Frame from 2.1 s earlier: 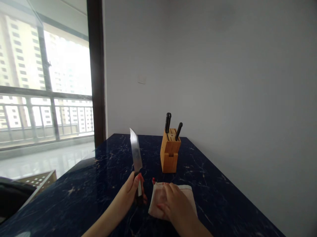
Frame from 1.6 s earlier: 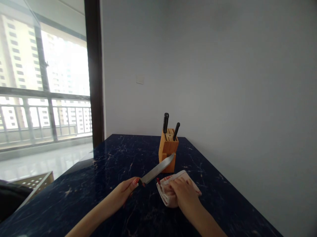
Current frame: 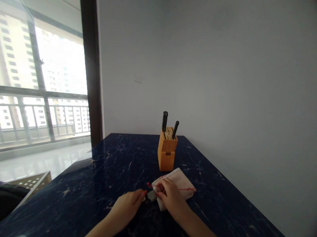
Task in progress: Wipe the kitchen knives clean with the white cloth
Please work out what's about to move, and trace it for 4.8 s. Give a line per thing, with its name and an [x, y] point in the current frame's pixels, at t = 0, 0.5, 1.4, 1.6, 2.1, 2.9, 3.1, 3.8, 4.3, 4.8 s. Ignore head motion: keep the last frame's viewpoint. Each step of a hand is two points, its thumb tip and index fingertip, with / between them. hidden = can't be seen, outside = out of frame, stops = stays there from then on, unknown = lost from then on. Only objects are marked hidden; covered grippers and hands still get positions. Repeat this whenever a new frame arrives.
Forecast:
right hand: [161, 193]/[157, 190] [167, 190]/[161, 185] [165, 191]/[161, 188] [163, 191]/[158, 186] [167, 189]/[162, 185] [164, 191]/[159, 188] [167, 188]/[162, 185] [162, 190]/[157, 188] stops

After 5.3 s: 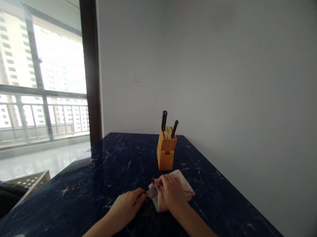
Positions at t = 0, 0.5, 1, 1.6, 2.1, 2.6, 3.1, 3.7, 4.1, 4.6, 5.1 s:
kitchen knife with black handle: [153, 192] [152, 192] [152, 192] [152, 193] [151, 193] [152, 192] [150, 193] [153, 181] [152, 183] [151, 187] [152, 190]
left hand: [145, 193]/[145, 200] [145, 193]/[145, 200] [145, 194]/[145, 201] [145, 194]/[145, 200] [145, 194]/[145, 201] [145, 194]/[145, 201] [145, 194]/[145, 201] [142, 186]/[143, 198] [144, 192]/[145, 196] [146, 194]/[146, 200] [146, 195]/[147, 199]
right hand: [162, 184]/[160, 185] [160, 185]/[159, 185] [162, 186]/[161, 181] [162, 188]/[155, 181] [159, 188]/[161, 191] [165, 191]/[164, 183] [161, 188]/[161, 188] [167, 182]/[167, 183] [159, 187]/[159, 189] [160, 188]/[159, 187] [163, 183]/[162, 184]

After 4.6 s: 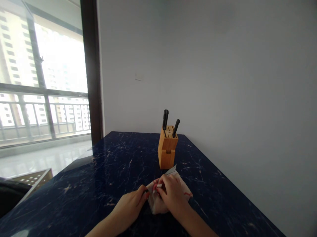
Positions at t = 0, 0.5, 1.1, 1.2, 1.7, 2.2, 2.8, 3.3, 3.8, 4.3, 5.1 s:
right hand: [161, 187]/[160, 186] [164, 181]/[163, 183] [161, 189]/[161, 188] [162, 188]/[162, 188] [169, 179]/[167, 181] [169, 177]/[169, 178] [170, 177]/[170, 177] [171, 175]/[171, 176] [170, 176]/[169, 177] [169, 178]/[168, 178] [172, 173]/[172, 173]

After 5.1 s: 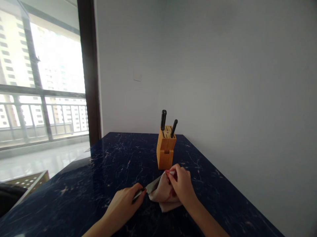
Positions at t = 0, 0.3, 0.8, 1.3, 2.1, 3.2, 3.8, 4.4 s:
kitchen knife with black handle: [153, 186] [152, 177] [149, 173] [150, 176] [152, 185] [151, 187] [152, 184] [153, 184]
left hand: [143, 191]/[144, 194] [141, 186]/[142, 189] [139, 184]/[140, 185] [139, 183]/[140, 188] [144, 192]/[145, 191] [145, 193]/[144, 197] [144, 190]/[144, 196] [144, 190]/[144, 194]
right hand: [170, 173]/[170, 173] [171, 176]/[169, 176] [167, 181]/[165, 181] [164, 185]/[161, 185] [169, 175]/[167, 175] [167, 179]/[165, 179] [170, 172]/[170, 171] [168, 175]/[168, 172]

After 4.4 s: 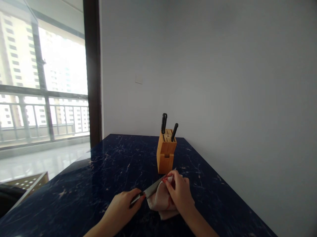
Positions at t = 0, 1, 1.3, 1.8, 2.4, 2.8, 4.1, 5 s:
kitchen knife with black handle: [152, 189] [151, 195] [151, 195] [151, 194] [152, 189] [152, 188] [153, 188] [157, 190]
left hand: [143, 195]/[143, 200] [143, 199]/[142, 204] [143, 199]/[143, 203] [143, 197]/[142, 204] [142, 196]/[142, 200] [141, 195]/[142, 199] [144, 196]/[145, 199] [143, 208]/[148, 203]
right hand: [168, 180]/[168, 177] [168, 184]/[163, 178] [173, 183]/[168, 181] [171, 186]/[166, 186] [173, 179]/[169, 177] [174, 177]/[171, 174] [172, 181]/[168, 179] [157, 196]/[154, 195]

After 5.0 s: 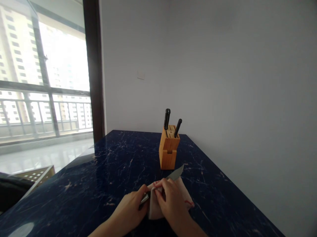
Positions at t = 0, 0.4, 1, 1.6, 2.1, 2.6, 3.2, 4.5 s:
kitchen knife with black handle: [159, 185] [159, 184] [159, 184] [161, 183] [157, 178] [154, 177] [152, 172] [155, 177]
left hand: [146, 202]/[151, 197] [146, 200]/[148, 197] [147, 200]/[147, 198] [150, 199]/[150, 195] [153, 196]/[153, 194] [150, 196]/[152, 193] [152, 195]/[152, 186] [153, 197]/[154, 187]
right hand: [160, 191]/[156, 190] [159, 198]/[154, 198] [159, 193]/[158, 195] [155, 191]/[156, 194] [155, 192]/[151, 194] [156, 192]/[156, 191] [152, 189]/[157, 189] [152, 191]/[160, 191]

